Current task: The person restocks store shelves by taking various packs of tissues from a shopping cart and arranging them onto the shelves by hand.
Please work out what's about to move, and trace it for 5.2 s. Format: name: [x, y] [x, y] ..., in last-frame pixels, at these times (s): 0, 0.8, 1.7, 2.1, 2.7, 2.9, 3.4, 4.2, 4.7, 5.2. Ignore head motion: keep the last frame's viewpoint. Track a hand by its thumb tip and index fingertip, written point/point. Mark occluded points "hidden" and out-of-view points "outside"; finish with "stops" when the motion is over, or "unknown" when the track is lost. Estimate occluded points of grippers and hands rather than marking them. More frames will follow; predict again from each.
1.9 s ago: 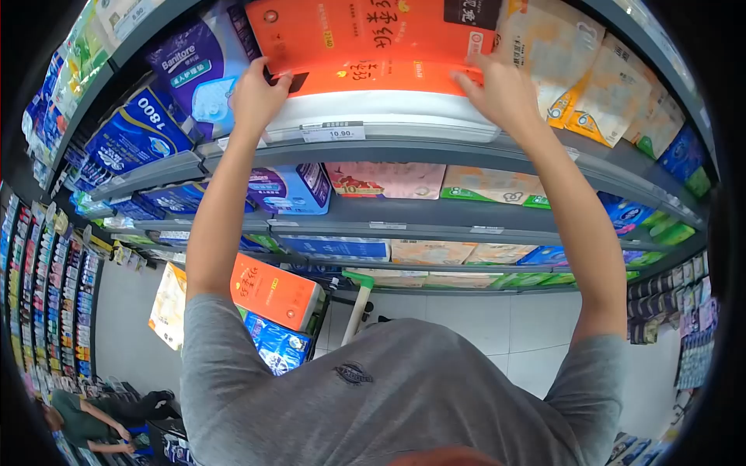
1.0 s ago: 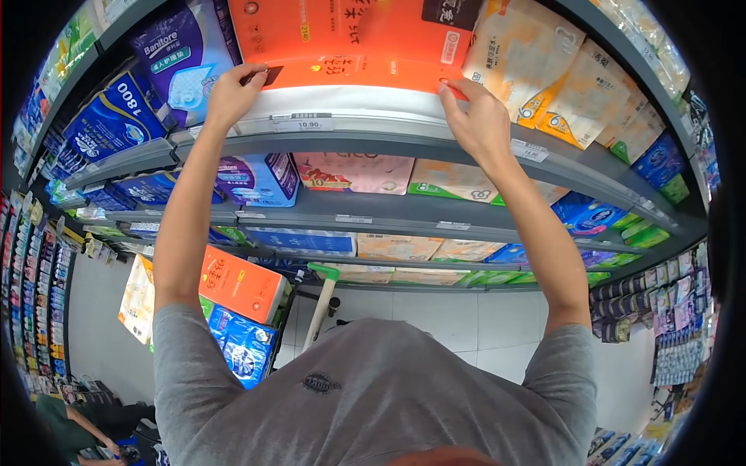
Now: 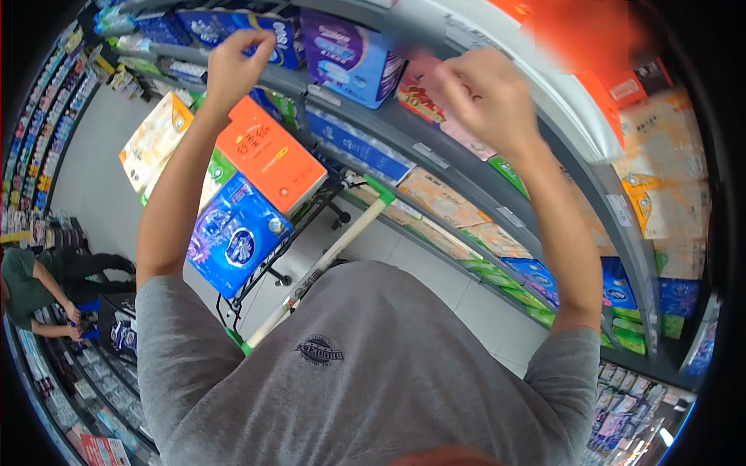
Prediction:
orange and white tissue pack: [268, 154] [264, 150] [250, 110] outside [593, 44] [583, 21] [574, 14] [558, 21] stops
shopping cart with green-trimmed handle: [262, 216] [262, 216] [262, 216] [262, 216] [262, 216] [262, 216] [262, 216] [262, 216] [262, 216] [255, 188]
left hand: [272, 40]/[268, 33] [235, 103]/[223, 113] [181, 70]/[191, 38] unknown
right hand: [447, 78]/[449, 72] [290, 173]/[301, 179] [310, 152]/[306, 164] [500, 129]/[496, 107] [668, 135]/[670, 138] [649, 103]/[649, 107] [632, 99]/[639, 100] [604, 150]/[628, 155] [417, 328]/[427, 333] [395, 257]/[397, 257]

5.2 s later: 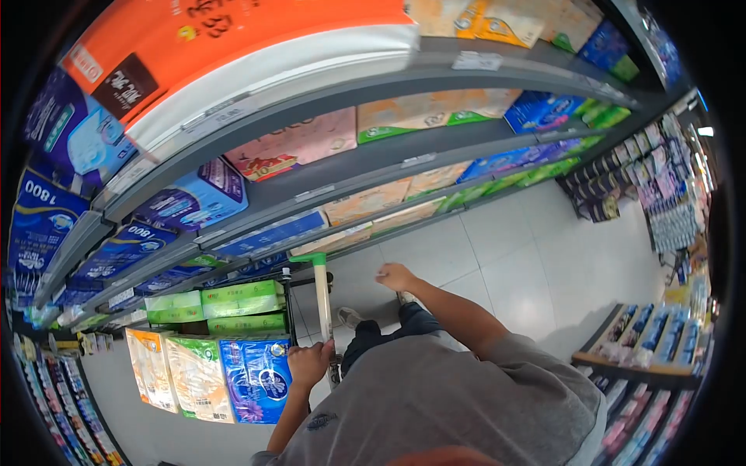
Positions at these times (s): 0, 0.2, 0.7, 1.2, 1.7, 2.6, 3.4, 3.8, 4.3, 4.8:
shopping cart with green-trimmed handle: [239, 340] [241, 343] [285, 356] [343, 338] [414, 298] [496, 259] [542, 232] [551, 222] [557, 213] [559, 211]
cream tissue pack with orange trim: [152, 369] [152, 369] [152, 369] [152, 369] [152, 369] [152, 369] [152, 369] [152, 369] [152, 369] [542, 234]
left hand: [333, 346]/[322, 355] [334, 343]/[324, 355] [373, 335]/[358, 348] [431, 304]/[410, 320] [485, 266]/[470, 282] [546, 232]/[537, 243] [584, 207]/[573, 217] [599, 203]/[590, 211] [606, 214]/[603, 209] [544, 256]/[529, 273]
right hand: [375, 280]/[378, 277] [372, 286]/[374, 279] [505, 328]/[508, 333] [530, 331]/[527, 333] [556, 292]/[553, 294] [567, 276]/[565, 278] [584, 256]/[580, 251] [597, 242]/[598, 238] [609, 228]/[609, 224] [616, 223]/[618, 223]

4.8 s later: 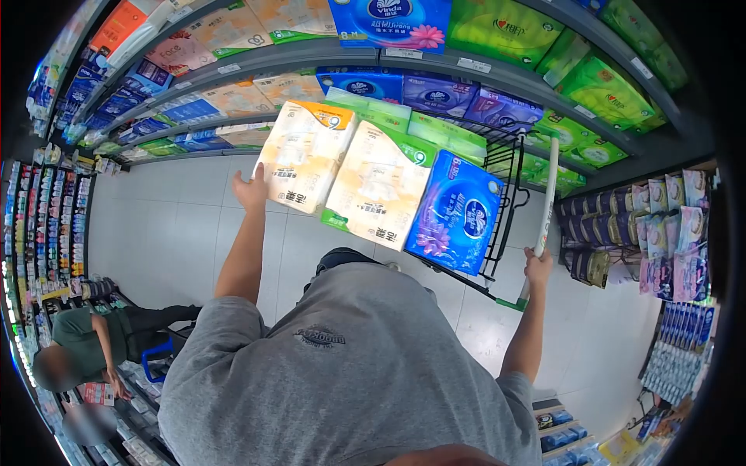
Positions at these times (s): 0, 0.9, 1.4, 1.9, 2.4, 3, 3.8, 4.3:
shopping cart with green-trimmed handle: [420, 169] [449, 178] [449, 192] stops
cream tissue pack with orange trim: [305, 155] [345, 144] [301, 113] [225, 10] outside outside outside outside
left hand: [259, 165]/[238, 173] [302, 162]/[308, 168] [284, 122]/[278, 116] [201, 23]/outside outside outside outside [292, 30]/[295, 20]
right hand: [528, 249]/[532, 253] [549, 271]/[561, 279] [325, 108]/[324, 63] [236, 29]/outside unknown

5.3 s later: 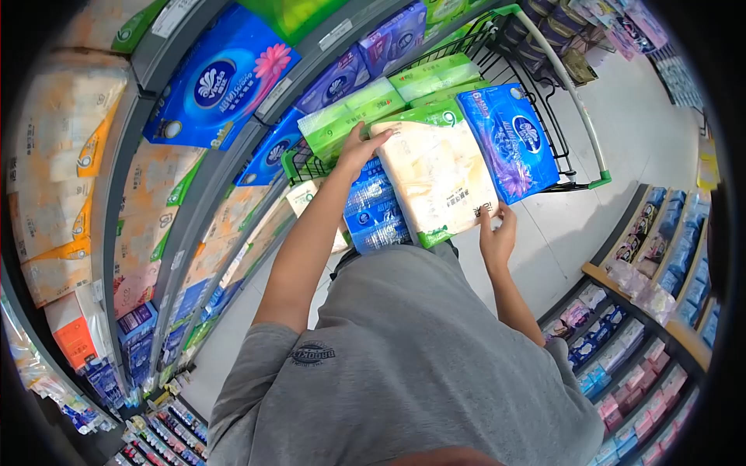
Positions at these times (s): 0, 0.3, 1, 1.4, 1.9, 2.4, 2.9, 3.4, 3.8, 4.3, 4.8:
cream tissue pack with green trim: [437, 172] [438, 178] [341, 47] outside hidden hidden [104, 20] [118, 28] [131, 37] stops
left hand: [389, 132]/[360, 123] [398, 129]/[389, 124] [224, 96]/[241, 79] [206, 78]/[184, 43] unknown
right hand: [483, 210]/[497, 204] [470, 207]/[459, 212] [381, 195]/[392, 141] outside unknown

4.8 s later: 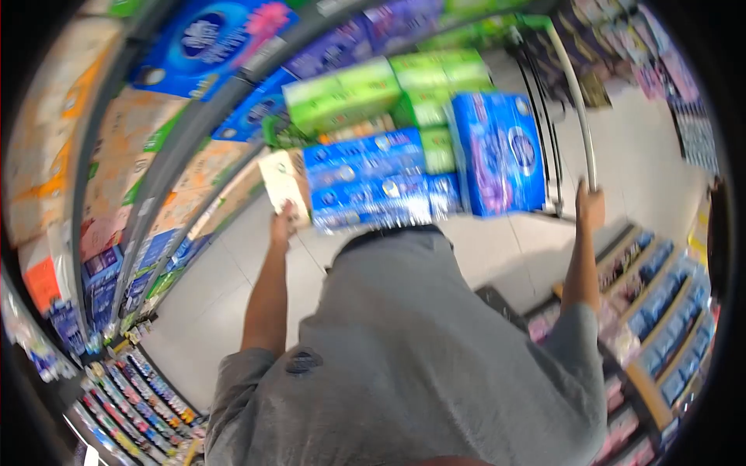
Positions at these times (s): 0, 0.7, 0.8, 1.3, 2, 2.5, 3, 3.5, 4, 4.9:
shopping cart with green-trimmed handle: [420, 137] [419, 148] [418, 147] [426, 127] [445, 110] [446, 93] stops
blue Vinda tissue pack: [499, 153] [499, 153] [499, 153] [499, 153] [499, 153] [520, 100] [519, 101] [523, 73] hidden hidden
left hand: [289, 201]/[290, 206] [296, 221]/[295, 229] [297, 220]/[297, 227] [308, 209]/[309, 219] [318, 188]/[327, 202] [485, 59]/[459, 43] [503, 59]/[486, 56] [499, 33]/[474, 20] unknown
right hand: [581, 179]/[591, 193] [586, 192]/[587, 209] [587, 190]/[588, 207] [595, 151]/[598, 171] [597, 118]/[606, 128] [547, 143]/[544, 165] [549, 119]/[525, 137] [557, 106]/[542, 107] unknown

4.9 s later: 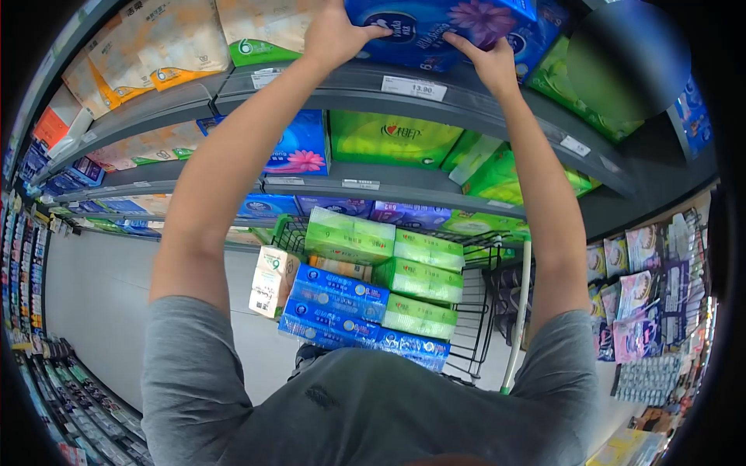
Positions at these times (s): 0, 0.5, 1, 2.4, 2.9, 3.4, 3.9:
blue Vinda tissue pack: [434, 29] [408, 16] hidden hidden hidden [409, 54] [409, 54]
blue Vinda tissue pack: [339, 295] [339, 295] [339, 295] [331, 269] [385, 252] [429, 279] [561, 186]
left hand: [392, 26]/outside [381, 17]/[346, 6] [293, 200]/[287, 186] [291, 310]/[278, 301] [320, 254]/[336, 248] [408, 302]/[453, 230] [539, 222]/[534, 122]
right hand: [448, 35]/[465, 24] [426, 24]/[443, 21] [422, 126]/[444, 109] [355, 290]/[363, 252] [429, 285]/[433, 258] [467, 304]/[469, 245] [641, 241]/[660, 228]

